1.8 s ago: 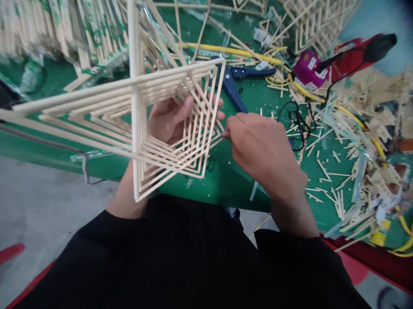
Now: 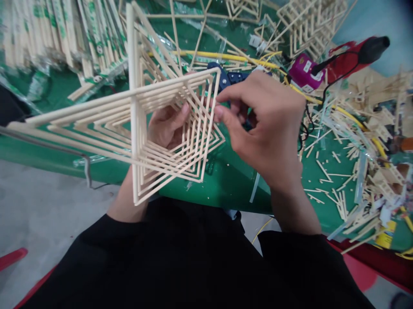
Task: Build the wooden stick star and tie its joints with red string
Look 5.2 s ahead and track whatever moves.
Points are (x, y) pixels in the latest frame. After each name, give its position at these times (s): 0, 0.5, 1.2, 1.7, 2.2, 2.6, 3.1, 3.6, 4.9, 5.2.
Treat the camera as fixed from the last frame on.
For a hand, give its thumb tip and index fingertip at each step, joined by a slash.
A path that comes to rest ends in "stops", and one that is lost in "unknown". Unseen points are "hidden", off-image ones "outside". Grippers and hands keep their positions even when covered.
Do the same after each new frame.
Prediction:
layered wooden stick star: (161, 118) (166, 123) (167, 124) (163, 120) (167, 125) (172, 128) (174, 126) (168, 122) hidden (204, 137)
left hand: (192, 105)/(199, 90) (195, 108)/(185, 62) (195, 107)/(197, 76) (191, 102)/(196, 72) (196, 103)/(203, 66) (193, 108)/(198, 71) (193, 106)/(203, 71) (188, 93)/(202, 76) unknown
right hand: (217, 103)/(212, 108) (201, 107)/(200, 118) (207, 107)/(201, 115) (221, 114)/(204, 114) (232, 118)/(231, 144) (196, 129)/(196, 132) (199, 122)/(199, 129) (246, 103)/(245, 138) (254, 105)/(234, 99) (267, 135)/(236, 119)

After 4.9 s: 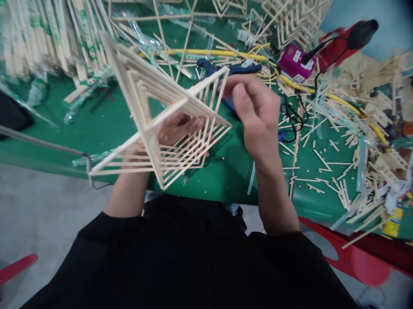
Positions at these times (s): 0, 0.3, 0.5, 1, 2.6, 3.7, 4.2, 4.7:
layered wooden stick star: hidden (195, 130) (196, 133) (195, 139) (188, 137) stops
right hand: (232, 90)/(219, 90) (252, 121)/(224, 111) (251, 134)/(234, 118) (223, 142)/(222, 128) (217, 112)/(214, 128) (246, 90)/(231, 107) (183, 114)/(186, 107) (184, 56)/(197, 95)

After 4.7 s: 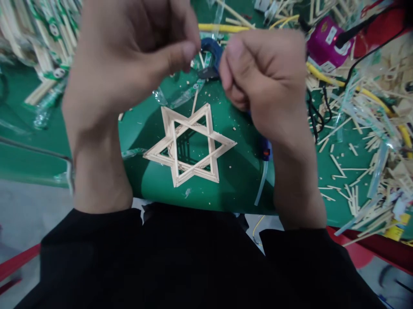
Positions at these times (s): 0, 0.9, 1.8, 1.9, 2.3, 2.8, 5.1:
layered wooden stick star: (190, 146) (190, 146) (190, 146) (190, 146) (190, 146) (190, 146) (199, 150)
left hand: (206, 60)/(217, 52) (203, 18)/(192, 48) (211, 45)/(205, 63) (210, 38)/(205, 52) (226, 42)/(230, 57) (233, 73)/outside (196, 175)/(203, 163)
right hand: (191, 47)/(204, 99) (188, 79)/(193, 114) (249, 24)/(233, 76) (232, 59)/(222, 87) (178, 54)/(193, 88) outside unknown

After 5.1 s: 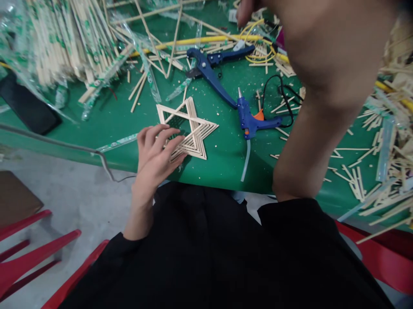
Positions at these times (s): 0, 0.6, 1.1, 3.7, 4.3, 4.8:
layered wooden stick star: (185, 130) (186, 132) (188, 132) hidden (127, 25) (124, 22)

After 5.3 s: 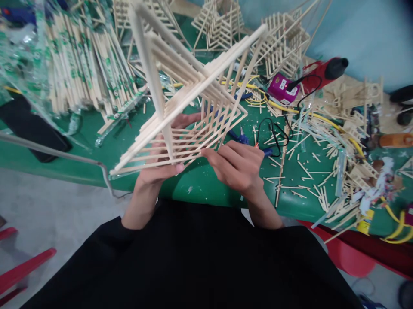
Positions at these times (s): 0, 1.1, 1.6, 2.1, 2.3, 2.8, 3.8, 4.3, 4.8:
layered wooden stick star: (184, 110) (179, 107) (182, 109) (179, 109) (177, 109) (179, 109) (181, 115) (180, 116) (200, 119)
left hand: (188, 170)/(191, 119) (182, 164)/(187, 117) (183, 164)/(188, 119) (183, 165)/(184, 125) (179, 168)/(186, 125) (172, 168)/(185, 125) (179, 168)/(186, 129) (183, 165)/(186, 126) (198, 165)/(182, 129)
right hand: (206, 150)/(204, 155) (217, 145)/(216, 142) (219, 142)/(218, 146) (214, 142)/(219, 146) (209, 147)/(221, 147) (209, 155)/(222, 152) (250, 136)/(235, 152) (247, 136)/(236, 147) (250, 142)/(232, 143)

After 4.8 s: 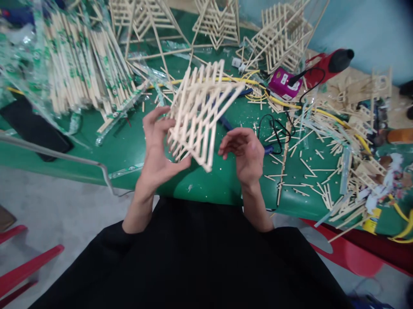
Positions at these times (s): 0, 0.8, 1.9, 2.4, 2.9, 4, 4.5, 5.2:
layered wooden stick star: (197, 116) (208, 117) (258, 139) (244, 155) (232, 152) (218, 149) (201, 152) (190, 151)
wooden stick triangle frame: (166, 72) (166, 72) (204, 89) (209, 130) (217, 152) (213, 155) (196, 156) (196, 156)
left hand: (196, 163)/(180, 126) (198, 146)/(212, 135) (199, 85)/(173, 81) (201, 131)/(190, 130) (221, 149)/(212, 146) (207, 156)/(205, 155) (183, 166)/(175, 151) (183, 170)/(168, 145)
right hand: (248, 139)/(231, 140) (229, 151)/(235, 125) (268, 155)/(266, 149) (265, 162)/(255, 156) (247, 158)/(243, 152) (227, 161)/(228, 151) (212, 161)/(214, 156) (212, 160)/(214, 156)

